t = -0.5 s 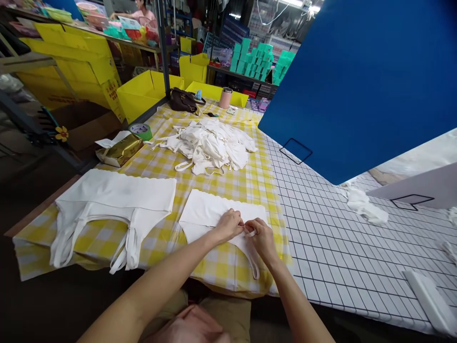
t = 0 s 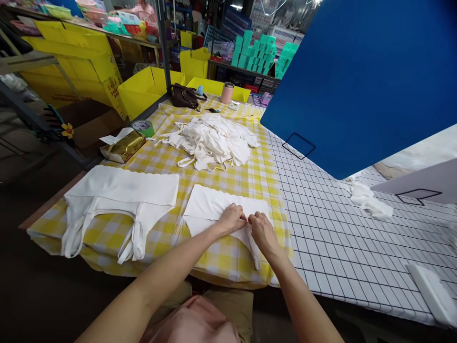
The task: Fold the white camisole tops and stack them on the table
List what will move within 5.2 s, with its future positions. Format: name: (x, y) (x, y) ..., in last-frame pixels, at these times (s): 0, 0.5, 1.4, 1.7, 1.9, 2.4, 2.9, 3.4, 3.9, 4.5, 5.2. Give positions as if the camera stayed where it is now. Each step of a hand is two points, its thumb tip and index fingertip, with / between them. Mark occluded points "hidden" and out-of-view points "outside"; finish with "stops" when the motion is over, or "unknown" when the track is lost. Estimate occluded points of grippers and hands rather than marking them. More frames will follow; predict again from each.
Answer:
white camisole top: (226, 212) (226, 212) (232, 218) (228, 218) (229, 218) (225, 220) (221, 220) (228, 218) stops
left hand: (244, 221)/(246, 224) (244, 225)/(247, 224) (202, 212)/(212, 201) (203, 235)/(210, 216) (203, 237)/(210, 215) (204, 237)/(210, 215) (241, 242)/(246, 241) (233, 236)/(233, 248) (207, 222)/(210, 220) (210, 216)/(211, 217) (208, 214)/(209, 218)
right hand: (256, 224)/(248, 228) (259, 225)/(252, 220) (225, 302)/(219, 292) (178, 278)/(177, 285) (188, 301)/(188, 321) (263, 301)/(261, 309) (244, 226)/(237, 229) (229, 232)/(221, 231) (222, 222)/(221, 227) (216, 221)/(209, 217) (224, 219)/(216, 219)

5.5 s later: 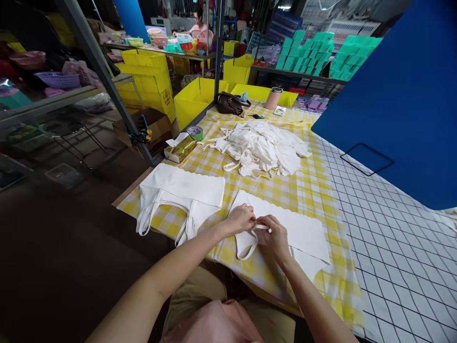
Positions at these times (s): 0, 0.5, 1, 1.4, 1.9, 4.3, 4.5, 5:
white camisole top: (277, 230) (278, 230) (278, 230) (279, 230) (279, 231) (277, 231) (275, 227) (294, 212)
left hand: (254, 223)/(254, 226) (254, 223)/(252, 225) (253, 223)/(253, 226) (253, 223)/(252, 226) (253, 222)/(255, 226) (274, 202)/(271, 201) (244, 194)/(237, 192) (261, 183)/(253, 182)
right hand: (263, 228)/(256, 224) (261, 226)/(254, 222) (262, 227)/(255, 222) (262, 226)/(254, 223) (267, 227)/(258, 227) (325, 225)/(327, 233) (317, 228)/(323, 233) (348, 216)/(343, 220)

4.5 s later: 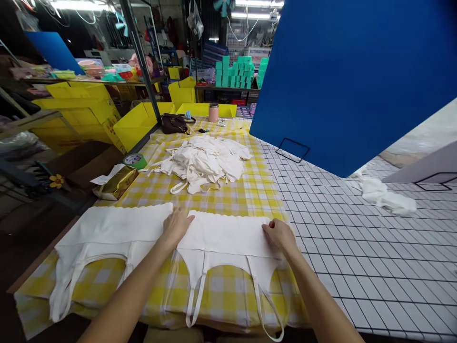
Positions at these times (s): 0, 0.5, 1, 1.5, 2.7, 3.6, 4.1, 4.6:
white camisole top: (228, 240) (232, 223) (235, 244) (236, 243) (227, 255) (227, 243) (225, 242) (226, 248)
left hand: (191, 215)/(185, 216) (196, 202)/(188, 204) (184, 261)/(180, 262) (181, 249)/(193, 248) (190, 235)/(190, 232) (218, 243)/(216, 223) (258, 261)/(260, 242) (215, 252)/(218, 232)
right hand: (266, 225)/(271, 229) (275, 211)/(275, 215) (289, 265)/(287, 263) (296, 268)/(283, 260) (271, 238)/(271, 242) (276, 273)/(271, 266) outside (195, 334)/(195, 323)

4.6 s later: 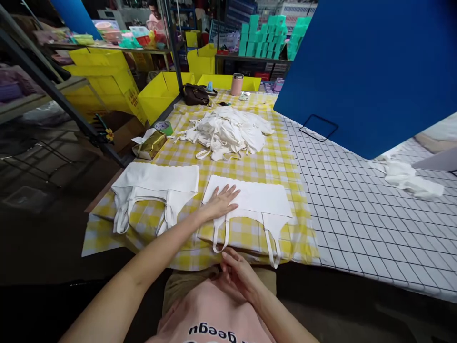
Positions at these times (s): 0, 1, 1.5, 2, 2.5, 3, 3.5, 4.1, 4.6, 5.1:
white camisole top: (247, 202) (245, 199) (247, 190) (127, 199) (149, 106) (117, 118) (137, 176) (160, 181) (157, 182) (157, 182)
left hand: (236, 205)/(239, 192) (215, 184)/(213, 184) (214, 173)/(212, 177) (51, 172)/(57, 172) (96, 91)/(106, 103) (61, 100)/(73, 107) (97, 152)/(101, 157) (129, 168)/(130, 172) (134, 157)/(128, 152) (218, 150)/(223, 157)
right hand: (222, 251)/(218, 250) (280, 195)/(284, 194) (286, 183)/(286, 192) (233, 182)/(238, 184) (244, 95)/(256, 108) (231, 108)/(244, 124) (184, 154)/(193, 164) (196, 169)/(197, 174) (231, 136)/(233, 132) (229, 161)/(232, 168)

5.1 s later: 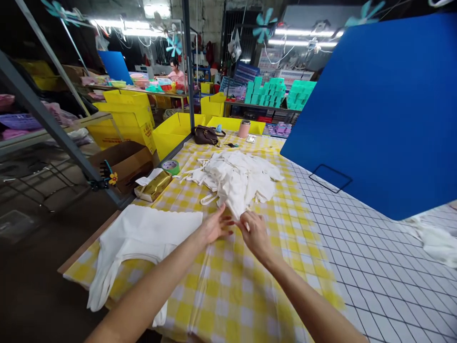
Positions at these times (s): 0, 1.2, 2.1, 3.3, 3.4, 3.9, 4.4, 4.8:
white camisole top: (234, 193) (238, 281) (275, 275) (252, 294) (252, 292) (263, 293) stops
left hand: (226, 203)/(231, 210) (237, 227)/(232, 235) (253, 237)/(255, 239) (256, 297)/(258, 289) (252, 293)/(256, 292) (215, 284)/(219, 288) (246, 269)/(247, 263) (229, 275)/(233, 264)
right hand: (238, 218)/(241, 227) (262, 308)/(260, 318) (303, 273)/(300, 274) (268, 283)/(265, 286) (271, 279)/(270, 290) (318, 297)/(312, 289) (302, 289)/(303, 291) (299, 288)/(305, 291)

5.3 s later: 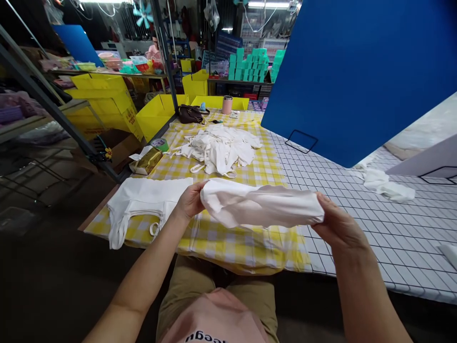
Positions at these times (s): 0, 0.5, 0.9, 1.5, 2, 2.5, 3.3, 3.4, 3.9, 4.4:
white camisole top: (261, 206) (240, 219) (247, 214) (278, 222) (247, 234) (249, 221) (247, 210) (246, 208) (247, 205) (254, 212)
left hand: (209, 183)/(215, 187) (221, 198)/(220, 195) (238, 196)/(235, 191) (262, 221)/(263, 219) (234, 202)/(236, 208) (230, 192)/(238, 188) (230, 192)/(233, 190) (231, 190)/(234, 187) (232, 189)/(237, 183) (238, 209)/(242, 205)
right hand: (314, 194)/(310, 199) (266, 210)/(269, 212) (232, 213)/(230, 207) (286, 197)/(277, 200) (277, 210)/(279, 210) (259, 213)/(260, 208) (262, 204)/(257, 204) (249, 209)/(245, 209) (246, 200)/(240, 197) (267, 194)/(266, 203)

